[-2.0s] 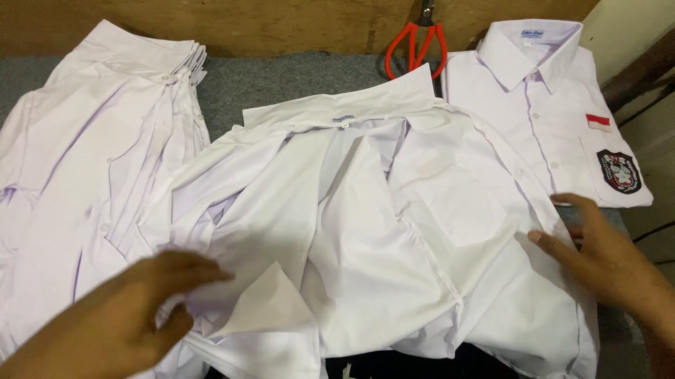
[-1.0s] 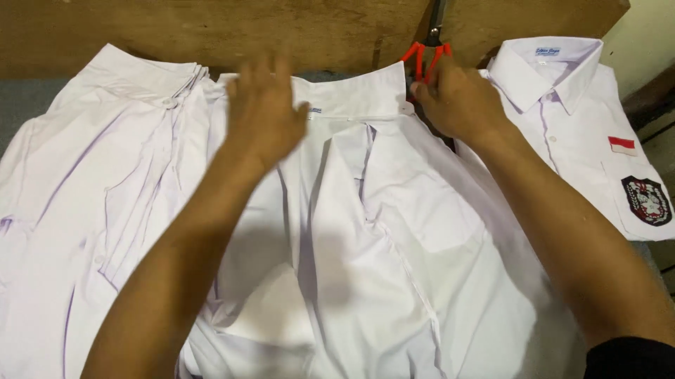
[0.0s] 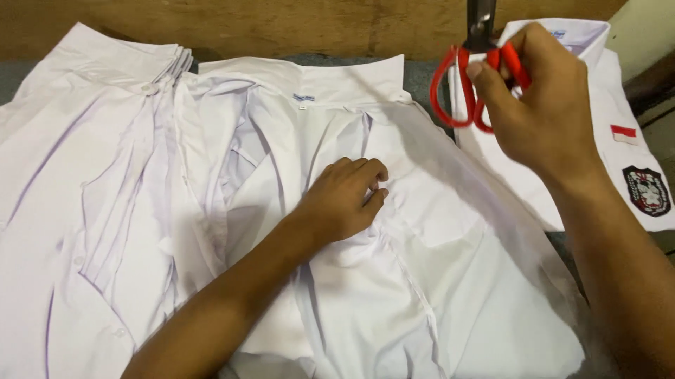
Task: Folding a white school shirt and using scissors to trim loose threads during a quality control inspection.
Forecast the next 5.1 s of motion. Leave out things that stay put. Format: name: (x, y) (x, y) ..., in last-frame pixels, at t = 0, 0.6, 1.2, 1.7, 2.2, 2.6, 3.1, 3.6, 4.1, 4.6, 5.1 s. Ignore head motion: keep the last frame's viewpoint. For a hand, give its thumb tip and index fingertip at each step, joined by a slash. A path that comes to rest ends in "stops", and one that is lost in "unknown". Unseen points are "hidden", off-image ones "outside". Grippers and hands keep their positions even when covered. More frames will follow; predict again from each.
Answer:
unbuttoned white school shirt: (348, 232) (348, 231) (346, 226) (346, 226) (346, 226) (346, 226) (346, 226) (346, 223) (346, 218) stops
red-handled scissors: (480, 55) (480, 164) (452, 183) (450, 180) (450, 172) (461, 150) (472, 146) (479, 142) (506, 184) stops
left hand: (381, 193)/(381, 185) (357, 190)/(359, 200) (343, 135)/(344, 136) (662, 305)/(658, 310) unknown
right hand: (478, 63)/(506, 79) (478, 180)/(500, 168) (472, 198)/(465, 179) (464, 194)/(460, 166) (464, 188)/(456, 156) (457, 172)/(467, 132) (471, 169)/(483, 135) (476, 161)/(483, 128) (518, 204)/(512, 171) stops

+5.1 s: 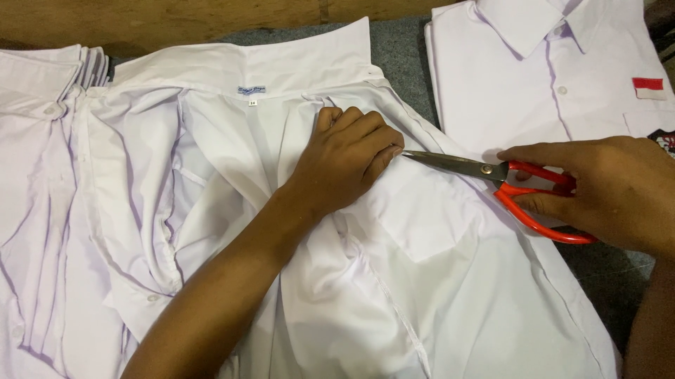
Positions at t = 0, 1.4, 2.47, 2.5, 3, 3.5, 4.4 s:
red-handled scissors: (500, 177) (481, 167) (481, 170) (480, 169) (481, 165) (477, 169) (467, 170)
left hand: (391, 140)/(393, 151) (360, 149)/(384, 125) (366, 134)/(369, 147) (367, 134)/(370, 145) (379, 153)/(378, 145) (370, 130)/(370, 142) (365, 129)/(368, 142)
right hand: (524, 197)/(506, 156) (495, 186)/(485, 155) (493, 189)/(484, 157) (494, 189)/(484, 156) (492, 186)/(483, 155) (488, 189)/(480, 155) (473, 193)/(475, 156)

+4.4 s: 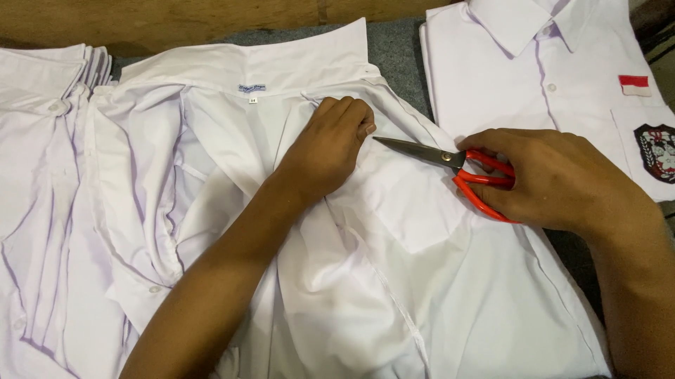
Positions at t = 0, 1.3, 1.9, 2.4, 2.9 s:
red-handled scissors: (459, 164) (454, 163) (464, 153) (475, 167) (472, 143)
left hand: (361, 125)/(363, 138) (362, 124)/(365, 137) (348, 104)/(351, 115) (526, 77)/(503, 96) outside
right hand: (464, 186)/(466, 151) (470, 183)/(460, 151) (475, 171)/(474, 143) (477, 158)/(492, 150) (479, 165)/(485, 139)

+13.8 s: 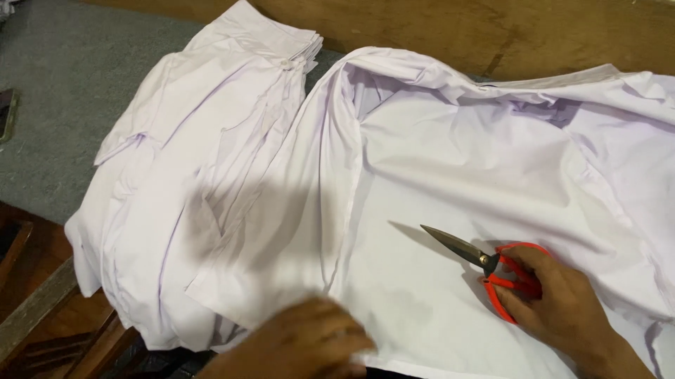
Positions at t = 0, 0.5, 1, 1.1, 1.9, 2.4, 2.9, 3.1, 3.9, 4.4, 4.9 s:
unbuttoned white school shirt: (454, 211) (454, 211) (418, 195) (418, 195) (417, 196) (429, 196) (430, 197) (430, 198) (432, 201) (420, 220) (431, 217)
red-handled scissors: (491, 266) (497, 264) (505, 264) (506, 262) (466, 281) (375, 271) (371, 272) (372, 270) (382, 269) (600, 368) outside
left hand: (354, 336)/(357, 317) (244, 232)/(234, 210) (211, 232)/(200, 212) (211, 241)/(203, 216) (242, 229)/(240, 197) (287, 252)/(300, 233) (289, 255)/(300, 235) (290, 255)/(300, 235) (270, 245)/(276, 228) (135, 209)/(142, 198) (292, 161)/(273, 108)
right hand: (499, 294)/(507, 255) (500, 288)/(508, 253) (495, 284)/(512, 259) (496, 282)/(510, 259) (453, 303)/(450, 261) (382, 286)/(369, 249) (378, 279)/(366, 246) (375, 280)/(366, 247) (390, 278)/(381, 244) unknown

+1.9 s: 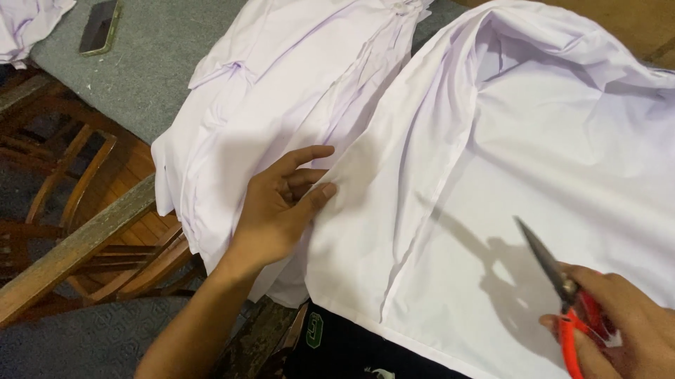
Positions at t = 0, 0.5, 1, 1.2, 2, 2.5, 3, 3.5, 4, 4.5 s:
unbuttoned white school shirt: (522, 189) (532, 192) (531, 193) (531, 194) (535, 199) (513, 217) (496, 213) (541, 214) (522, 208) (522, 221)
red-handled scissors: (570, 300) (462, 263) (457, 262) (458, 261) (471, 263) outside outside outside outside outside
left hand: (333, 186)/(334, 152) (376, 221)/(389, 203) (377, 225)/(388, 205) (377, 225)/(389, 206) (355, 209)/(360, 192) (218, 143)/(224, 134) (396, 121)/(387, 55) outside/(429, 22) outside outside
right hand: (544, 320)/(554, 273) (466, 281)/(461, 238) (462, 272)/(457, 234) (458, 272)/(458, 235) (477, 275)/(477, 235) unknown

